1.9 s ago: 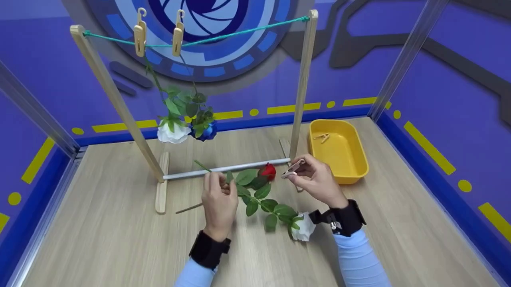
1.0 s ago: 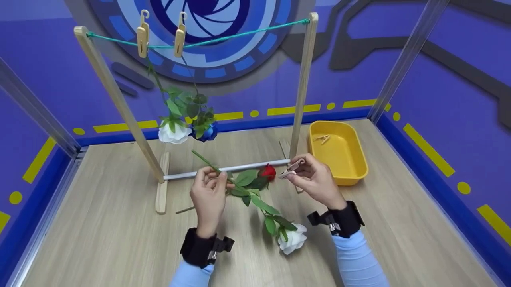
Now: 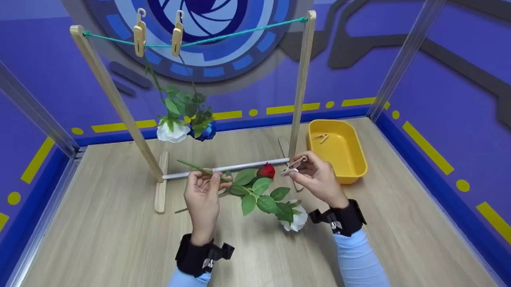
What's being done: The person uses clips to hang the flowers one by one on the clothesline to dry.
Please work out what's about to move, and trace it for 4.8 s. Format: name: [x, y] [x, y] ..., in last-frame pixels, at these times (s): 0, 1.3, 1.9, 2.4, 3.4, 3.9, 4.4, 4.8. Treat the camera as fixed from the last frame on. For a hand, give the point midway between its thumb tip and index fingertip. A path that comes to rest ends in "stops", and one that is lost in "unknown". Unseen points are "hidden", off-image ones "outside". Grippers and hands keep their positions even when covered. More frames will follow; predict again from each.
white rose with leafy stem: [255, 196] [265, 206] [261, 204] [261, 204] [261, 203] [261, 203] [258, 195] [257, 189]
left hand: [219, 176] [222, 212] [226, 208] [234, 203] [218, 208] [218, 209] [218, 198] [227, 174]

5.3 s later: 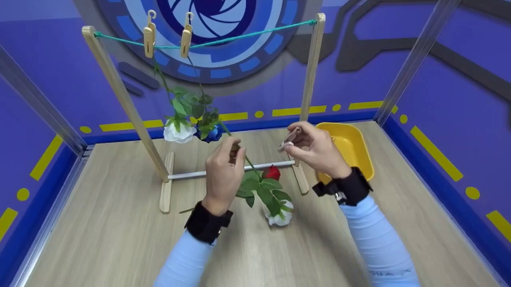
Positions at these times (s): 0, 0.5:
white rose with leafy stem: [260, 180] [246, 164]
pale pink clip with hook: [289, 140] [278, 90]
left hand: [246, 148] [245, 123]
right hand: [289, 143] [280, 97]

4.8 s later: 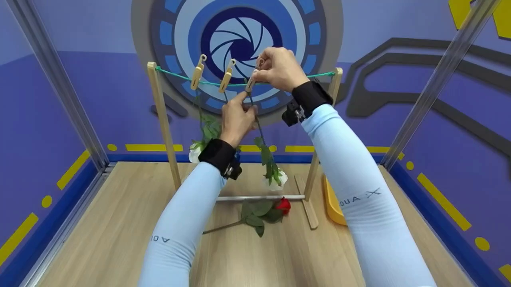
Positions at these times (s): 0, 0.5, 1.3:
left hand: [258, 102] [257, 102] [259, 113]

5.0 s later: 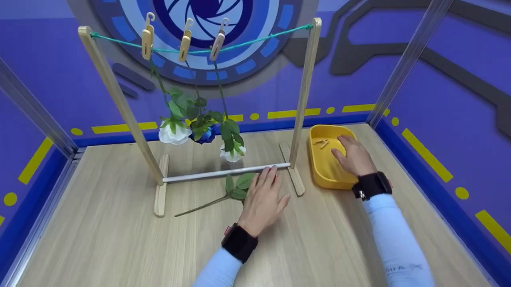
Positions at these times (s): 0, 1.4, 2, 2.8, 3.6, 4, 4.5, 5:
pale yellow clip with hook: [323, 143] [323, 143] [320, 149] [328, 132] [300, 158] [285, 174] [266, 185] [265, 187]
left hand: [287, 186] [311, 187] [309, 188] [280, 179] [260, 185] [264, 190] [267, 197] [267, 191]
right hand: [338, 146] [324, 148] [326, 154] [330, 141] [303, 165] [286, 182] [269, 191] [272, 187]

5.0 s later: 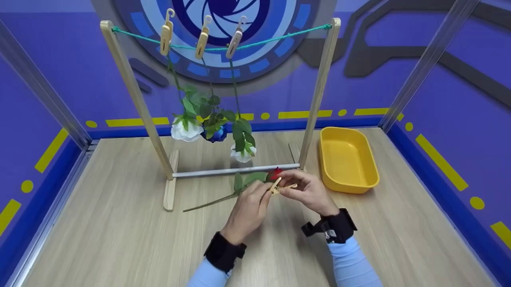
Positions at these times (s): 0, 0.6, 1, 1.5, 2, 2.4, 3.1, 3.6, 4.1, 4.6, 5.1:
red rose with leafy stem: [238, 189] [238, 189] [238, 189] [242, 191] [245, 193] [245, 193] [259, 208] [261, 211] [261, 211] [262, 211] [262, 206]
pale yellow clip with hook: [277, 187] [281, 185] [286, 181] [291, 178] [291, 178] [293, 178] [296, 176] stops
left hand: [277, 191] [278, 192] [254, 188] [224, 199] [226, 207] [226, 207] [236, 210] [236, 211] [243, 208] stops
right hand: [282, 187] [284, 186] [289, 183] [295, 180] [295, 181] [297, 181] [299, 179] stops

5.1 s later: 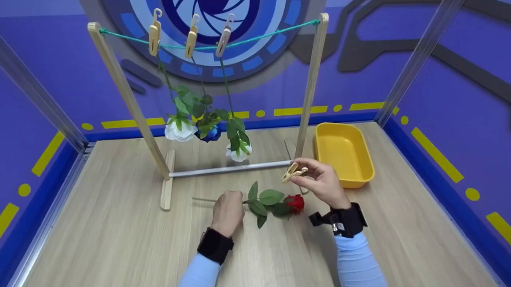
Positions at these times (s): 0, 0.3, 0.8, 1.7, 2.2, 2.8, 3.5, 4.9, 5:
red rose with leafy stem: [254, 203] [253, 203] [256, 193] [264, 161] [267, 141] [265, 123] [264, 111] stops
pale yellow clip with hook: [292, 172] [293, 172] [294, 171] [307, 129] [304, 72] [283, 29] [275, 15] [271, 24] [271, 24]
left hand: [240, 206] [242, 196] [253, 184] [267, 154] [270, 134] [268, 115] [264, 103] [265, 98] [265, 98]
right hand: [294, 175] [295, 174] [297, 173] [307, 132] [304, 75] [283, 31] [276, 17] [271, 32] [270, 32]

